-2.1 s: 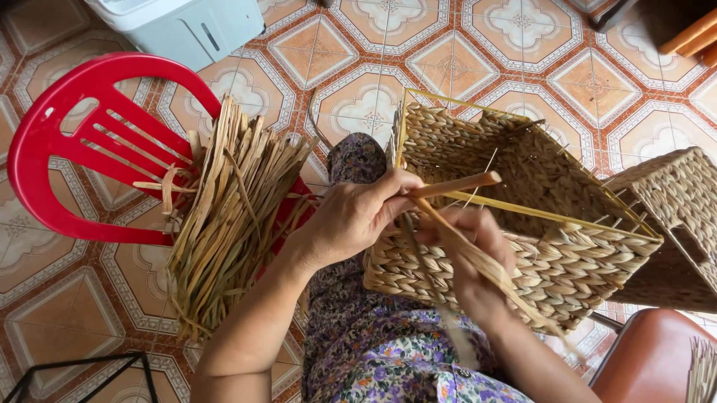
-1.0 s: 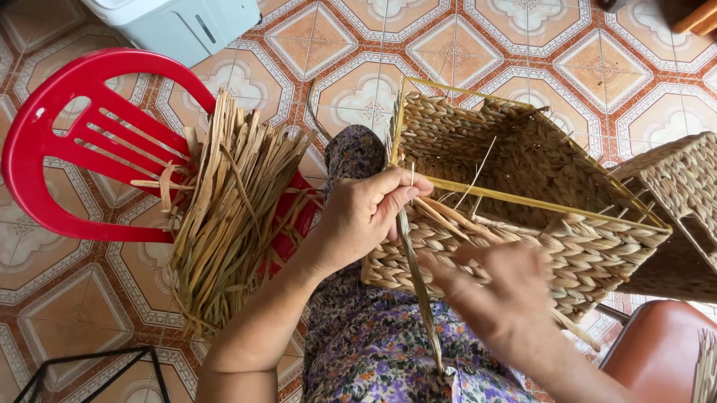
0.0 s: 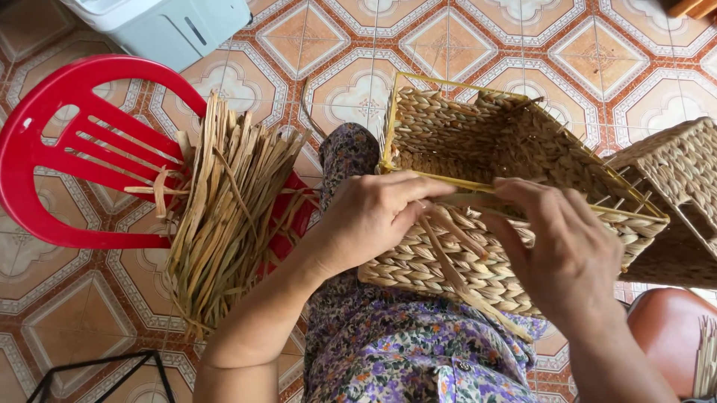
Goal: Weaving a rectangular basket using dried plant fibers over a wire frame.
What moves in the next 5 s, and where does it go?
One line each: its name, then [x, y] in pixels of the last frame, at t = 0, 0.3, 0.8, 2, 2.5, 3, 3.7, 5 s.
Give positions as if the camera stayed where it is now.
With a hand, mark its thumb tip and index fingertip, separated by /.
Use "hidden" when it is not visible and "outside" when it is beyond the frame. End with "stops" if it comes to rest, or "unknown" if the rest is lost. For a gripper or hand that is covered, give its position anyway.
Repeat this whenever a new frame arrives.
long orange-tan dried fiber strand: [459, 282] [461, 287] [459, 286] [482, 270] [472, 283] [468, 268] hidden [502, 276]
pale greenish dried fiber strand: [476, 201] [479, 211] [473, 219] [575, 204] [614, 270] [587, 263] [531, 274] hidden
left hand: [431, 206]/[442, 193] [444, 210]/[449, 202] [404, 201]/[397, 184] [443, 206]/[436, 195] [460, 220]/[472, 205] [436, 219]/[429, 206] [461, 224]/[449, 209] [467, 209]/[459, 196]
right hand: [482, 214]/[497, 195] [495, 221]/[508, 211] [480, 255]/[504, 228] [486, 223]/[483, 216] [473, 233]/[488, 207] [477, 277]/[491, 248] [473, 205]/[467, 186] [531, 219]/[535, 207]

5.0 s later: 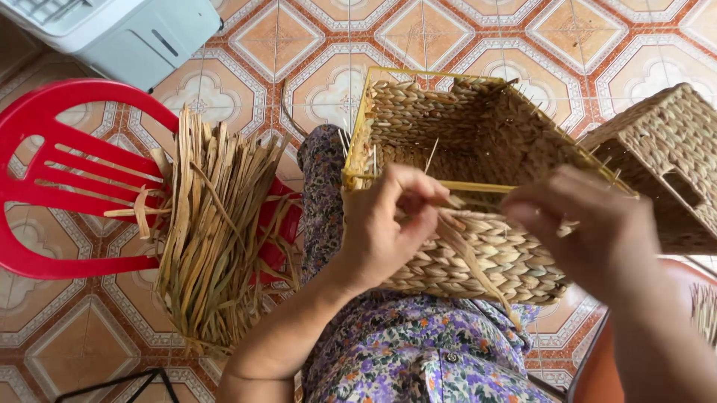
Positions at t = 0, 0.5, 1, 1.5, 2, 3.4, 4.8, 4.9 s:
unfinished woven basket with yellow wire frame: [482, 187] [491, 189] [488, 186] [480, 182] [479, 182] [470, 189] [466, 180] [468, 180]
long orange-tan dried fiber strand: [476, 269] [504, 290] [532, 312] [575, 283] hidden hidden [374, 240] [377, 249]
left hand: [438, 203]/[428, 191] [419, 186]/[421, 175] [430, 202]/[426, 193] [428, 216]/[449, 204] [408, 203]/[395, 200] [396, 215]/[396, 211] [312, 311]/[327, 287] [327, 309]/[337, 289]
right hand: [505, 207]/[509, 194] [454, 242]/[464, 214] [476, 206]/[480, 178] [436, 188]/[431, 169] [439, 186]/[397, 140] [400, 147]/[390, 143] [458, 194]/[439, 183] [453, 206]/[432, 193]

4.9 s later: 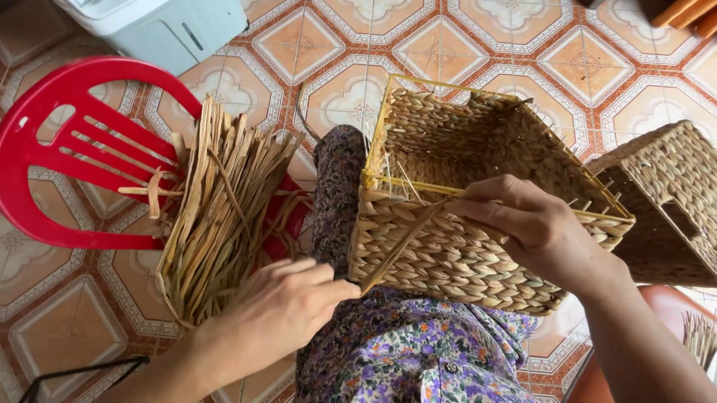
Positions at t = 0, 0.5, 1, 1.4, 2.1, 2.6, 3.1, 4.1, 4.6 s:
long orange-tan dried fiber strand: [392, 255] [332, 321] [374, 311] [382, 304] [379, 284] [369, 284] [369, 287] [378, 284] [378, 284]
left hand: [337, 310]/[349, 291] [417, 208]/[411, 192] [422, 204]/[418, 191] [427, 218]/[418, 193] [376, 232]/[365, 215] [297, 224]/[293, 212] [230, 218]/[235, 212] [195, 183]/[192, 182] [169, 183]/[164, 180]
right hand: [470, 219]/[451, 205] [451, 193]/[450, 179] [452, 195]/[449, 181] [437, 197]/[434, 186] [439, 186]/[442, 179] [431, 185]/[437, 180] [430, 186]/[437, 181] [459, 194]/[466, 191] [516, 199]/[529, 201]

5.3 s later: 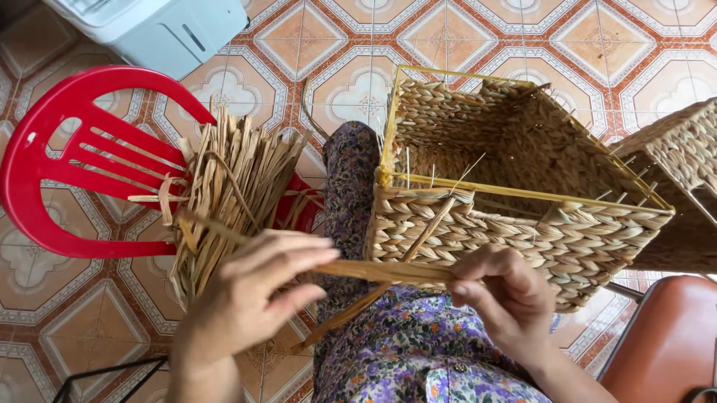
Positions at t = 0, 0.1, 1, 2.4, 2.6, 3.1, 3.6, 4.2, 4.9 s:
long orange-tan dried fiber strand: [381, 289] [381, 289] [381, 289] [276, 188] [310, 248] [379, 217] [334, 189] [332, 185] [332, 184]
flat brown dried fiber strand: [347, 269] [288, 239] [315, 218] [279, 232] [280, 218] [255, 208] [276, 244] [315, 254] [360, 266]
left hand: [328, 290]/[333, 265] [386, 309]/[395, 262] [444, 208]/[437, 195] [421, 195]/[436, 174] [422, 205]/[426, 191] [369, 202]/[367, 191] [401, 203]/[401, 196] [393, 239]/[373, 220] [406, 205]/[406, 192]
right hand: [461, 288]/[469, 284] [438, 287]/[449, 283] [467, 232]/[473, 229] [447, 196]/[448, 188] [445, 196]/[449, 186] [433, 194]/[438, 193] [436, 197]/[440, 189] [409, 195]/[411, 182] [424, 194]/[427, 185]

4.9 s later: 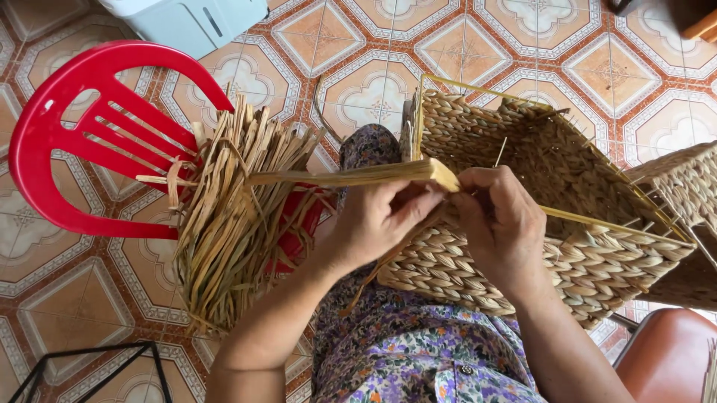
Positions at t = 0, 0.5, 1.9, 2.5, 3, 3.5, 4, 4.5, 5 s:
unfinished woven basket with yellow wire frame: [529, 207] [545, 207] [507, 219] [528, 215] [516, 214] [530, 203] stops
long orange-tan dried fiber strand: [358, 176] [393, 198] [355, 151] [383, 235] [384, 241] [392, 229] [400, 216] stops
flat brown dried fiber strand: [387, 257] [403, 254] hidden hidden hidden hidden [316, 188] stops
left hand: [439, 202]/[441, 189] [387, 196]/[379, 187] [353, 208]/[358, 188] [393, 208]/[391, 192] [405, 210]/[407, 187] [416, 201]/[416, 184] [393, 191]/[395, 181] [396, 188]/[399, 178] [400, 191]/[403, 178]
right hand: [457, 193]/[463, 185] [440, 201]/[445, 197] [412, 221]/[415, 191] [440, 198]/[444, 181] [417, 182]/[403, 165] [434, 180]/[417, 173] [434, 179]/[414, 169] [448, 176]/[426, 167] [422, 183]/[423, 178]

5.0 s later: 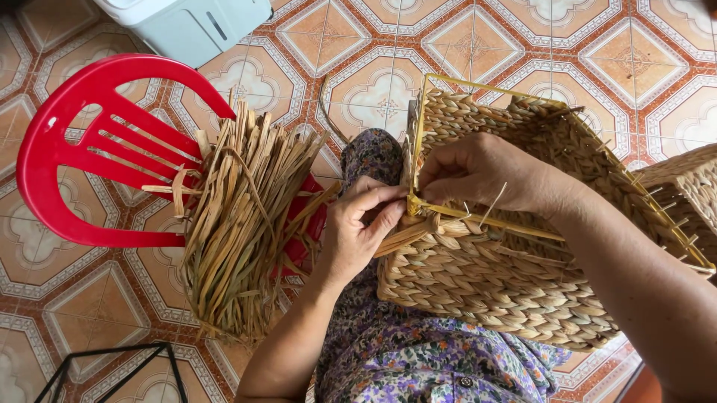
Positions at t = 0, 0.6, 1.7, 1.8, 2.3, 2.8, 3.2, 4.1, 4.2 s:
unfinished woven basket with yellow wire frame: [536, 218] [533, 218] [515, 201] [514, 199] [534, 203] [540, 214] [476, 211] [474, 190] [476, 183]
long orange-tan dried fiber strand: [401, 237] [401, 237] [370, 217] [383, 220] [440, 232] [487, 242] [491, 267] [494, 245] [494, 241]
flat brown dried fiber strand: [319, 201] [339, 199] [327, 184] [327, 184] hidden hidden hidden hidden hidden
left hand: [401, 204]/[405, 190] [259, 174]/[267, 177] [393, 231]/[386, 214] [394, 211]/[390, 194] [395, 188]/[404, 182] [340, 128]/[335, 116] [352, 166]/[342, 156] [387, 165]/[374, 151] [432, 198]/[429, 201]
right hand: [423, 196]/[425, 190] [429, 176]/[422, 174] [425, 199]/[408, 159] [424, 200]/[407, 161] [421, 196]/[423, 182] outside [656, 235]/[653, 232] [622, 219]/[638, 205] [625, 215]/[639, 202]

